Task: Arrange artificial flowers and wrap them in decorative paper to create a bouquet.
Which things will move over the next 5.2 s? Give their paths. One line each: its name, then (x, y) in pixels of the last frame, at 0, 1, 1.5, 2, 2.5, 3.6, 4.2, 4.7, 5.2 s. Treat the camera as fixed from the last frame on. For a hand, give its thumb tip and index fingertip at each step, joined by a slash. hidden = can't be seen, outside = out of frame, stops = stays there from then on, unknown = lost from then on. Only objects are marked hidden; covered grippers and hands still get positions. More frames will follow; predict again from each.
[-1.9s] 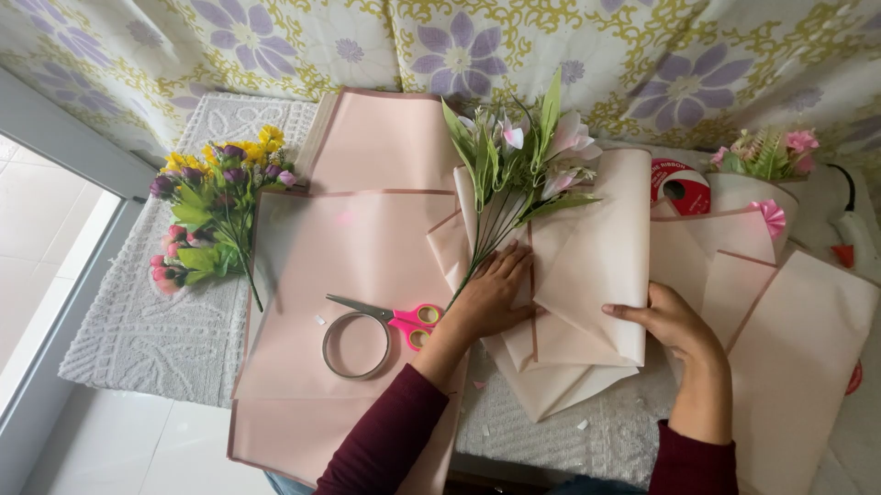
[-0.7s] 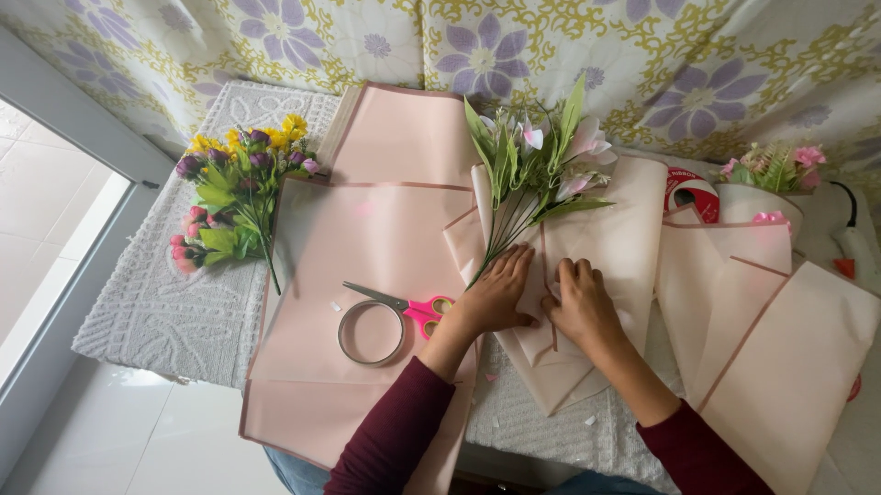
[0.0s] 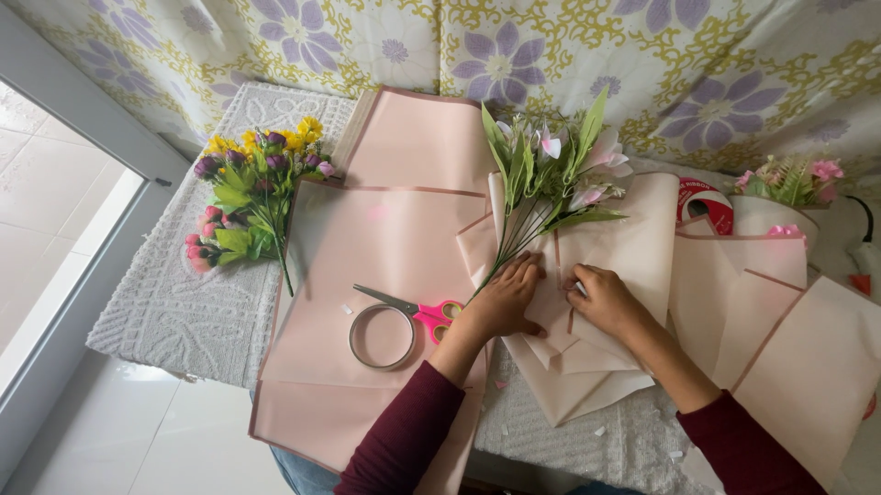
folded layered blush wrapping paper: (578, 275) (579, 297) (578, 299) (582, 295) (587, 286) (584, 306) (585, 303) (593, 298) (580, 311)
left hand: (539, 338)/(541, 283) (548, 329)/(540, 263) (595, 310)/(563, 311) (565, 318)/(554, 322) (578, 309)/(562, 316) (571, 292)/(551, 276) (575, 292)/(550, 273) (580, 271)/(564, 277) (541, 253)/(545, 239)
right hand: (568, 292)/(569, 286) (603, 272)/(603, 276) (564, 291)/(564, 289) (602, 237)/(602, 234) (528, 424)/(520, 415) (613, 243)/(616, 242) (702, 242)/(700, 244) (509, 468)/(507, 415) (559, 307)/(577, 291)

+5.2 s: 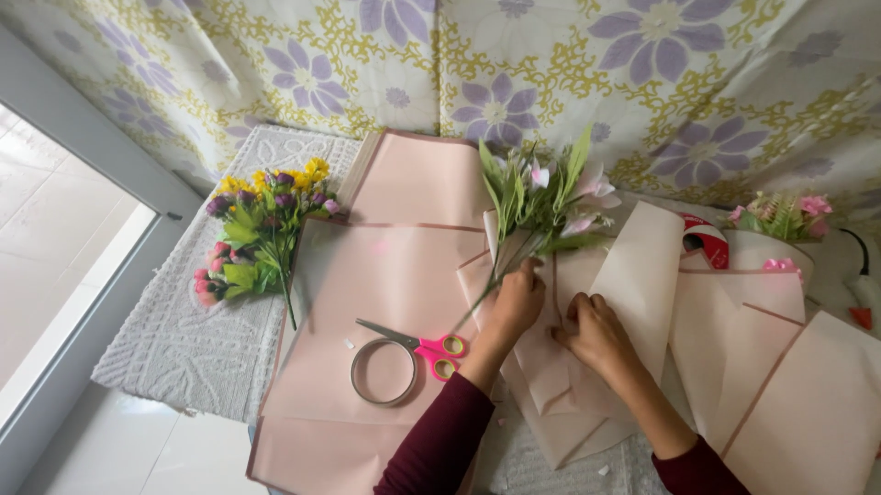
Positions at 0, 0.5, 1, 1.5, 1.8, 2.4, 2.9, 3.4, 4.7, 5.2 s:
pale pink artificial lily bunch: (540, 213) (530, 200) stops
left hand: (536, 280)/(540, 267) (549, 296)/(534, 247) (548, 302)/(534, 253) (550, 309)/(537, 255) (555, 316)/(536, 239) (551, 318)/(526, 241) (549, 312)/(536, 257) (530, 283)/(545, 251) (547, 300)/(551, 271) (578, 330)/(575, 286)
right hand: (555, 332)/(572, 317) (592, 302)/(590, 304) (570, 302)/(585, 286) (559, 284)/(558, 273) (558, 285)/(568, 282) (639, 278)/(644, 276) (698, 302)/(695, 312) (599, 312)/(595, 302) (565, 285)/(562, 257) (638, 348)/(664, 330)

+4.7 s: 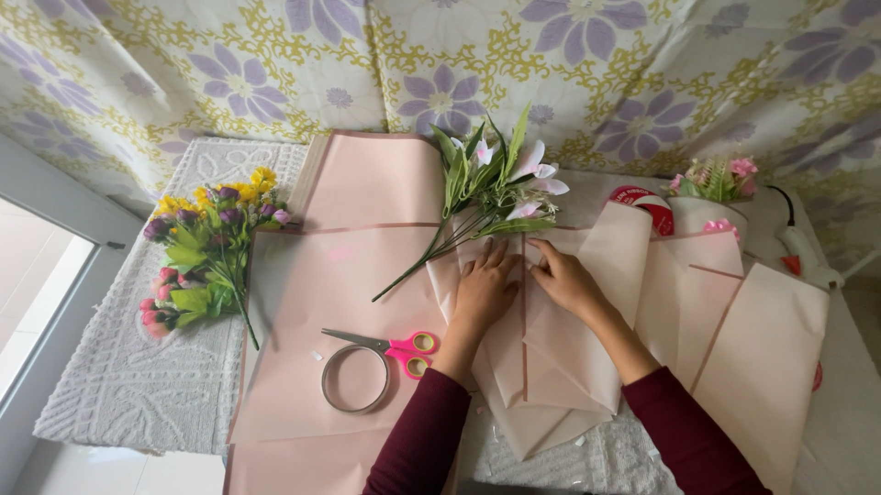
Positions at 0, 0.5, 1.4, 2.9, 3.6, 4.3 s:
folded layered blush wrapping paper: (542, 327) (537, 318) (532, 307) (536, 305) (537, 319) (541, 319)
left hand: (518, 287)/(519, 258) (551, 314)/(543, 270) (575, 356)/(571, 353) (570, 362)/(574, 359) (552, 355)/(543, 293) (422, 245)/(409, 223)
right hand: (533, 271)/(529, 244) (608, 324)/(631, 303) (583, 352)/(568, 351) (591, 310)/(603, 305) (617, 303)/(627, 295) (584, 333)/(637, 291)

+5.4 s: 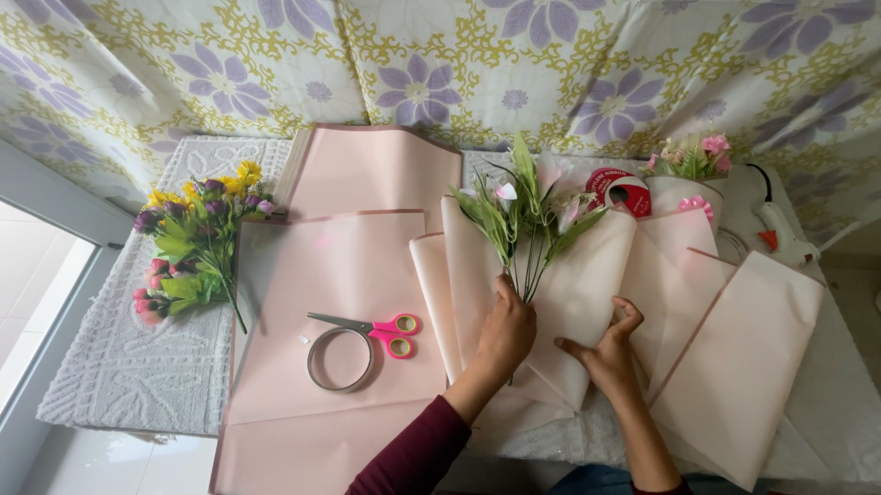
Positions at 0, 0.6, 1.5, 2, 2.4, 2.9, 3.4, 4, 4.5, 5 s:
pale pink artificial lily bunch: (530, 234) (528, 235) (529, 233) (518, 228) (518, 228) (518, 228) (531, 206) (520, 207) stops
folded layered blush wrapping paper: (537, 316) (535, 319) (511, 314) (507, 318) (509, 319) (516, 314) (524, 311) (523, 319) stops
left hand: (528, 305)/(511, 287) (534, 309)/(514, 294) (534, 304)/(526, 308) (532, 293)/(513, 319) (494, 296)/(495, 289) (503, 332)/(478, 296) (518, 322)/(527, 300) (509, 289)/(502, 277) (499, 298)/(480, 291) (499, 293)/(487, 288)
right hand: (561, 334)/(616, 298) (567, 331)/(586, 316) (531, 348)/(551, 304) (502, 357)/(531, 306) (498, 359)/(522, 308) (507, 358)/(516, 315) (532, 344)/(537, 330) (531, 352)/(547, 307) (543, 350)/(560, 315) (540, 349)/(560, 314)

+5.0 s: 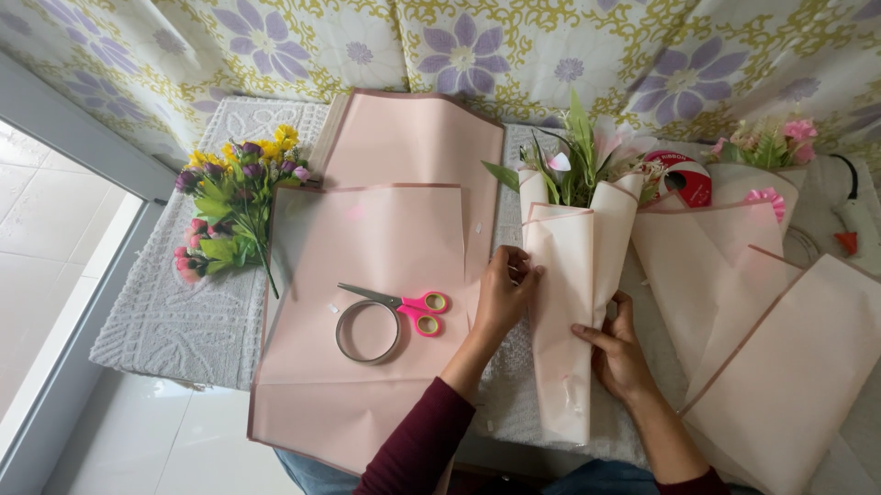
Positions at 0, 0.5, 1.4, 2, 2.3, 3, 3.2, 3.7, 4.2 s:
pale pink artificial lily bunch: (575, 182) (582, 185) (590, 190) (583, 187) (586, 187) (584, 188) (589, 188) (586, 188) (596, 157)
folded layered blush wrapping paper: (567, 296) (567, 295) (573, 296) (568, 298) (569, 298) (570, 300) (572, 300) (566, 306) (570, 315)
left hand: (539, 268)/(527, 262) (573, 396)/(560, 371) (539, 406)/(533, 405) (513, 387)/(511, 366) (510, 394)/(512, 391) (530, 287)/(520, 278) (544, 279)/(530, 276) (562, 255)/(547, 246) (565, 265)/(563, 233)
right hand: (577, 328)/(601, 295) (579, 327)/(605, 297) (576, 332)/(609, 302) (580, 326)/(609, 300) (581, 328)/(609, 301) (578, 328)/(606, 300) (579, 329)/(605, 304) (576, 339)/(594, 290) (632, 315)/(621, 263)

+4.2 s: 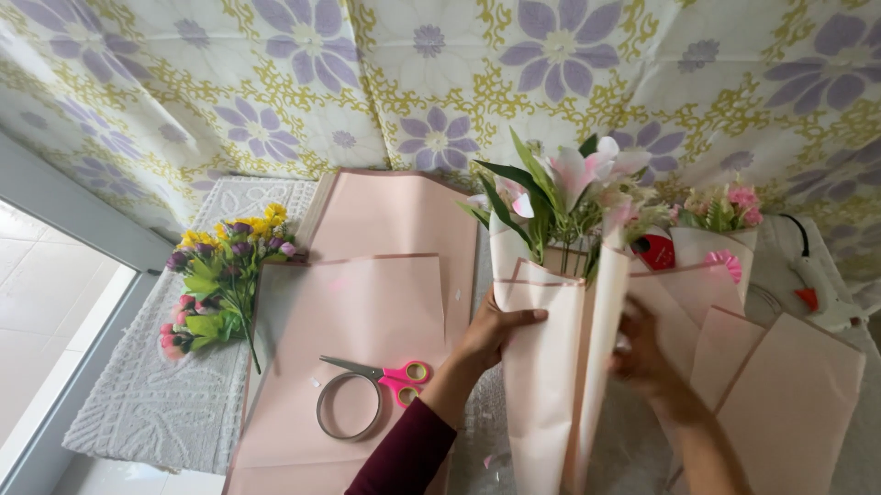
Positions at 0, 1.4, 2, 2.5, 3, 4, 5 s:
pale pink artificial lily bunch: (562, 217) (587, 233) (551, 271) (559, 288) (552, 291) (560, 284) (560, 303)
folded layered blush wrapping paper: (553, 364) (555, 366) (550, 367) (563, 378) (554, 382) (565, 382) (554, 360)
left hand: (544, 316)/(541, 285) (439, 331)/(467, 323) (452, 284)/(495, 284) (431, 283)/(491, 283) (485, 363)/(481, 324) (532, 374)/(492, 318) (487, 330)/(487, 310)
right hand: (611, 362)/(597, 312) (690, 165)/(698, 115) (629, 226)/(622, 187) (618, 351)/(631, 342) (590, 400)/(641, 353) (568, 422)/(622, 368) (544, 391)/(555, 391)

